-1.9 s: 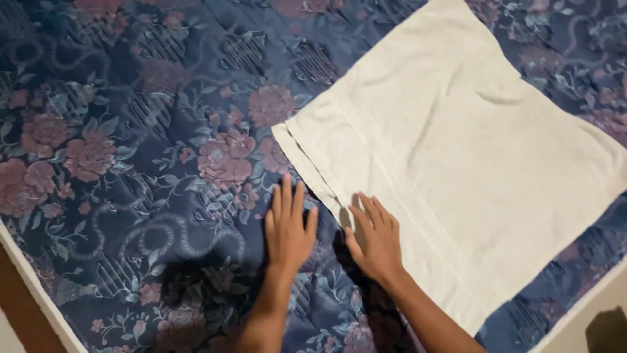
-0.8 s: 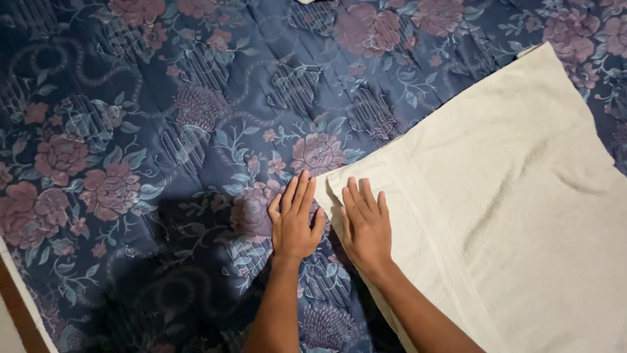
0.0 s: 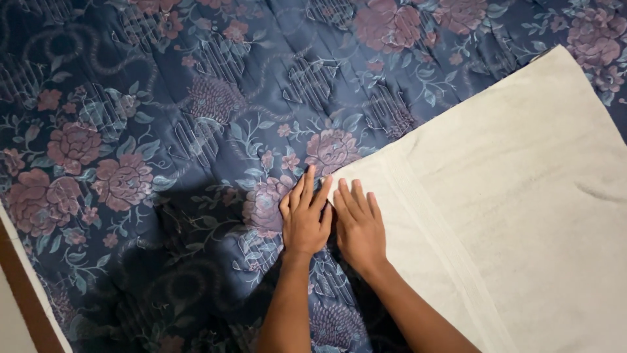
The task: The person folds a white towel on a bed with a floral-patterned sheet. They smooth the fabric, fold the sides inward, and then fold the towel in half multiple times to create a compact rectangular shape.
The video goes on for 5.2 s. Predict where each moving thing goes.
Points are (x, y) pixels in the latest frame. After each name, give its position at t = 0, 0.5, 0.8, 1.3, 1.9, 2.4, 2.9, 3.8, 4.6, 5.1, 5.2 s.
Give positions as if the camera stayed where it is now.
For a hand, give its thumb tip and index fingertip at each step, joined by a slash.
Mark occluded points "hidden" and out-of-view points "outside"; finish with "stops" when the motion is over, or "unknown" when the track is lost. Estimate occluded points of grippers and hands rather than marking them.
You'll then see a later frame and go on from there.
white folded rectangular towel: (519, 229) (518, 237) (515, 244) (515, 244) (515, 244) (515, 244) (515, 244) (515, 244) (515, 244) (532, 249) (533, 250)
left hand: (329, 206)/(329, 177) (332, 206)/(329, 178) (333, 197)/(336, 167) (312, 191)/(313, 167) (349, 239)/(348, 209) (363, 241)/(360, 205) (380, 304)/(398, 277) outside/(403, 318) outside outside outside
right hand: (339, 216)/(336, 190) (353, 244)/(363, 211) (355, 245)/(367, 213) (356, 243)/(370, 210) (371, 272)/(378, 236) (385, 309)/(386, 281) (395, 325)/(407, 294) outside/(451, 327) outside outside outside

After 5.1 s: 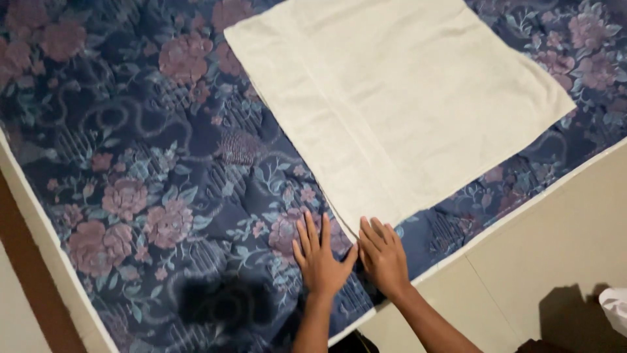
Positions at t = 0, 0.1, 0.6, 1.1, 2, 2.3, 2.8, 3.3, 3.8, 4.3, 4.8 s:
left hand: (356, 247)/(323, 213) (357, 247)/(325, 214) (350, 253)/(347, 227) (365, 249)/(345, 224) (368, 241)/(348, 222) (372, 243)/(364, 214) (384, 237)/(378, 215) (411, 232)/(405, 207) (473, 185)/(472, 153) (474, 182)/(464, 154) (473, 185)/(465, 157)
right hand: (362, 244)/(362, 230) (361, 245)/(361, 232) (363, 262)/(355, 241) (395, 239)/(395, 207) (394, 235)/(393, 201) (406, 236)/(398, 207) (481, 179)/(468, 159) (492, 185)/(482, 162) (524, 156)/(512, 126) (522, 152)/(510, 123) (530, 153)/(516, 124)

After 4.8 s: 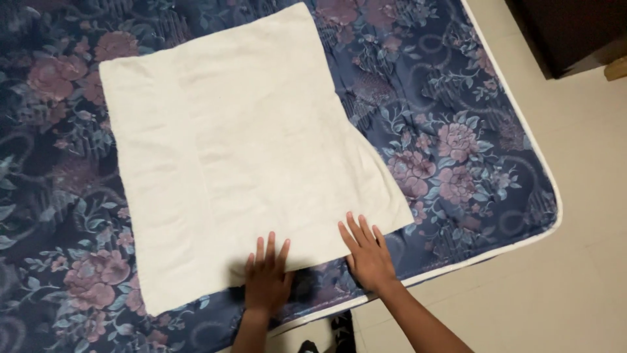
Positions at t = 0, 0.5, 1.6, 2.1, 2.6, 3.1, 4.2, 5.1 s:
white folded rectangular towel: (235, 157) (242, 155) (276, 141) (260, 131) (252, 133) (253, 131) (240, 109) (229, 142)
left hand: (291, 271)/(286, 240) (294, 271)/(296, 242) (415, 228)/(405, 205) (425, 187)/(396, 176) (421, 189)/(393, 176) (409, 186)/(383, 175) (374, 181)/(355, 174) (342, 88)/(322, 76)
right hand: (350, 253)/(340, 221) (407, 229)/(393, 203) (432, 215)/(412, 200) (405, 160)/(385, 150) (387, 141)/(369, 130) (392, 125)/(380, 120) (362, 94)/(353, 93) (327, 69)/(307, 62)

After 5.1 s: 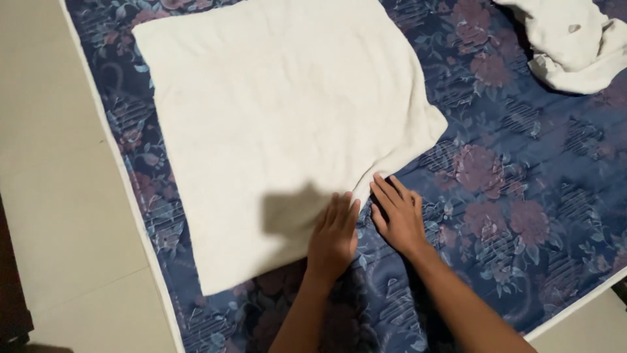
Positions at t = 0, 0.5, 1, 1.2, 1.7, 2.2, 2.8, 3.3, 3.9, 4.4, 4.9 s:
white folded rectangular towel: (281, 126) (287, 123) (289, 113) (291, 113) (288, 116) (283, 120) (261, 118) (277, 110) (294, 93) (291, 102) (291, 110)
left hand: (353, 228)/(356, 200) (358, 209)/(358, 184) (360, 206)/(360, 183) (362, 210)/(364, 188) (366, 216)/(367, 195) (362, 219)/(366, 200) (362, 223)/(360, 197) (401, 177)/(400, 154) (409, 170)/(406, 146) (417, 199)/(420, 164) (423, 197)/(428, 179)
right hand: (375, 207)/(373, 183) (381, 196)/(378, 168) (381, 194)/(378, 168) (380, 197)/(379, 173) (381, 204)/(380, 182) (378, 206)/(378, 191) (395, 210)/(400, 191) (405, 187)/(408, 157) (425, 167)/(423, 148) (448, 190)/(451, 173) (426, 193)/(440, 164)

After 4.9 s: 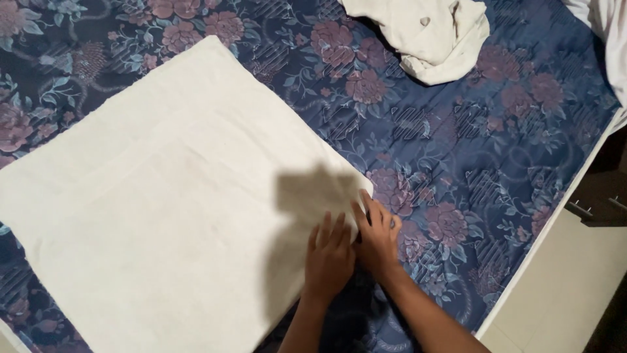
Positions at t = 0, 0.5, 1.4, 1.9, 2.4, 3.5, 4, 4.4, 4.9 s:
white folded rectangular towel: (176, 222) (176, 224) (184, 319) stops
left hand: (351, 246)/(348, 225) (350, 266)/(341, 225) outside/(346, 344) outside outside outside outside outside outside
right hand: (353, 232)/(354, 203) (384, 233)/(376, 208) outside/(421, 344) outside outside outside outside outside outside

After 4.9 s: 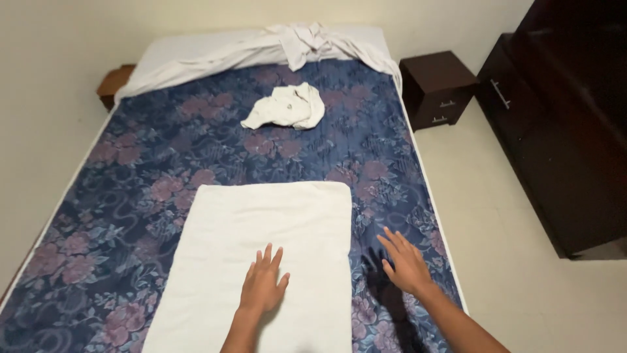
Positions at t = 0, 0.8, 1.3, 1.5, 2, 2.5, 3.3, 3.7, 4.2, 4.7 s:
white folded rectangular towel: (260, 275) (260, 275) (258, 267) (262, 272) (262, 273) (259, 291) stops
left hand: (286, 275)/(279, 248) (344, 239)/(336, 219) (350, 219)/(337, 204) (352, 222)/(339, 208) (352, 225)/(340, 212) (343, 230)/(338, 217) (320, 308)/(316, 284) outside/(290, 327) outside outside
right hand: (385, 261)/(381, 235) (369, 220)/(367, 199) (357, 207)/(353, 185) (357, 206)/(349, 182) (367, 193)/(360, 180) (364, 248)/(348, 222) (344, 312)/(349, 290) outside/(312, 329) outside outside

